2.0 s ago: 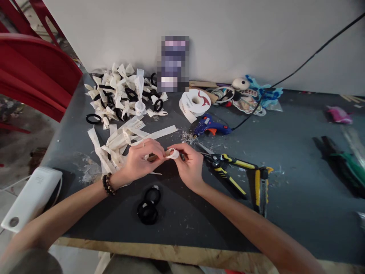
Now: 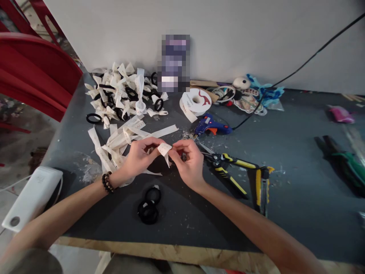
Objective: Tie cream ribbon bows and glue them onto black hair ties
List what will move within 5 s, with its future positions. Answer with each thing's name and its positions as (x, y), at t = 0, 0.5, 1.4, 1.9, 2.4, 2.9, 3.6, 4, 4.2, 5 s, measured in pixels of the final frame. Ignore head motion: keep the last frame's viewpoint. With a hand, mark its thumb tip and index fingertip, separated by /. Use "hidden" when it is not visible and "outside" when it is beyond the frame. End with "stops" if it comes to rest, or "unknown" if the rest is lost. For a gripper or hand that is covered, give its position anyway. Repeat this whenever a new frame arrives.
left hand: (164, 148)/(166, 146) (163, 145)/(154, 142) (164, 150)/(149, 150) (163, 149)/(150, 150) (164, 149)/(156, 148) (164, 149)/(168, 148) (167, 153)/(166, 151) (165, 151)/(163, 152) (165, 151)/(163, 151) (166, 151)/(166, 151)
right hand: (169, 150)/(173, 148) (164, 154)/(166, 151) (169, 150)/(170, 154) (169, 150)/(169, 155) (170, 150)/(171, 155) (170, 149)/(171, 149) (170, 150)/(169, 150) (170, 150)/(171, 149) (170, 151)/(172, 146) (170, 149)/(169, 148)

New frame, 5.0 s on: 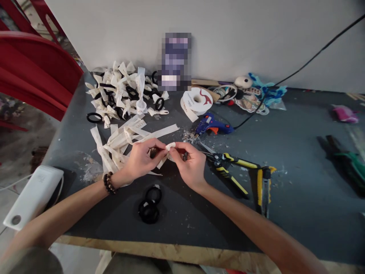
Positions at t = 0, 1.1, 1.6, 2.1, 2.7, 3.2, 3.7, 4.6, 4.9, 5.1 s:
left hand: (166, 151)/(166, 150) (170, 151)/(166, 154) (168, 153)/(167, 157) (163, 150)/(159, 154) (163, 150)/(164, 150) (167, 149)/(166, 150) (170, 154)/(169, 153) (167, 151)/(169, 151) (163, 150)/(165, 149) (163, 150)/(162, 148)
right hand: (171, 149)/(170, 147) (173, 147)/(173, 149) (174, 147)/(173, 150) (168, 151)/(171, 145) (170, 149)/(177, 144) (170, 149)/(176, 142) stops

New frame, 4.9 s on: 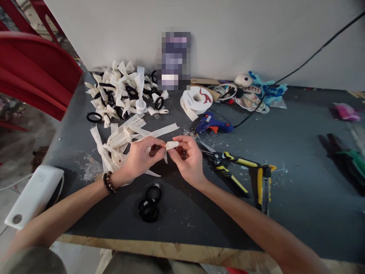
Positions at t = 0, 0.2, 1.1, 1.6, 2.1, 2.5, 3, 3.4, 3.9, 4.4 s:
cream ribbon bow: (171, 146) (170, 145) (167, 146) (169, 147) (165, 148) (172, 146) (166, 155) (167, 154) stops
left hand: (163, 149)/(164, 149) (163, 149)/(162, 147) (163, 148)/(160, 150) (163, 153)/(161, 145) (166, 146)/(164, 144) (168, 148)/(165, 142) (164, 147)/(162, 140) (166, 151)/(166, 143) (166, 149)/(167, 147) (165, 148)/(166, 148)
right hand: (168, 149)/(173, 141) (169, 149)/(174, 141) (168, 151)/(175, 141) (169, 151)/(175, 143) (165, 152)/(172, 141) (176, 148)/(181, 137) (171, 150)/(170, 146) (170, 149)/(168, 143) stops

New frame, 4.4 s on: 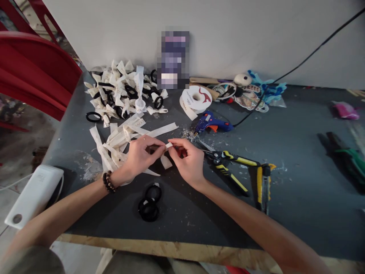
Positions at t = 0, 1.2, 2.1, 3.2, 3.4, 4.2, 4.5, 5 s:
left hand: (164, 147)/(166, 147) (167, 150)/(162, 146) (166, 146)/(164, 148) (171, 155)/(167, 154) (171, 154)/(167, 153) (172, 156)/(168, 155) (168, 151)/(168, 151) (172, 158)/(168, 155)
right hand: (171, 148)/(168, 142) (170, 150)/(168, 146) (169, 148)/(170, 151) (174, 149)/(170, 146) (174, 148)/(171, 149) (173, 150)/(172, 149) (172, 150)/(171, 149) (169, 150)/(170, 152)

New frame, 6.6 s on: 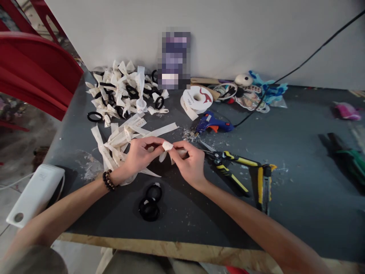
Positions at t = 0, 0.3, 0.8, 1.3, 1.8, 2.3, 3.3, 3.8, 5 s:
left hand: (166, 147)/(167, 144) (169, 147)/(156, 142) (167, 146)/(152, 142) (167, 147)/(151, 143) (165, 146)/(151, 144) (168, 148)/(161, 146) (166, 151)/(150, 150) (166, 149)/(168, 146) (162, 148)/(159, 149)

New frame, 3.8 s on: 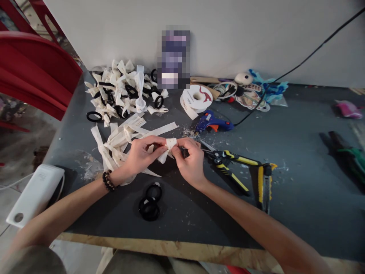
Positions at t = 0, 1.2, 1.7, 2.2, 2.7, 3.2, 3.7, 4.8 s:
left hand: (166, 149)/(168, 146) (161, 148)/(159, 148) (162, 149)/(159, 152) (168, 150)/(165, 149) (162, 146)/(164, 146) (163, 146)/(162, 145) (164, 147)/(161, 150) (163, 146)/(159, 148)

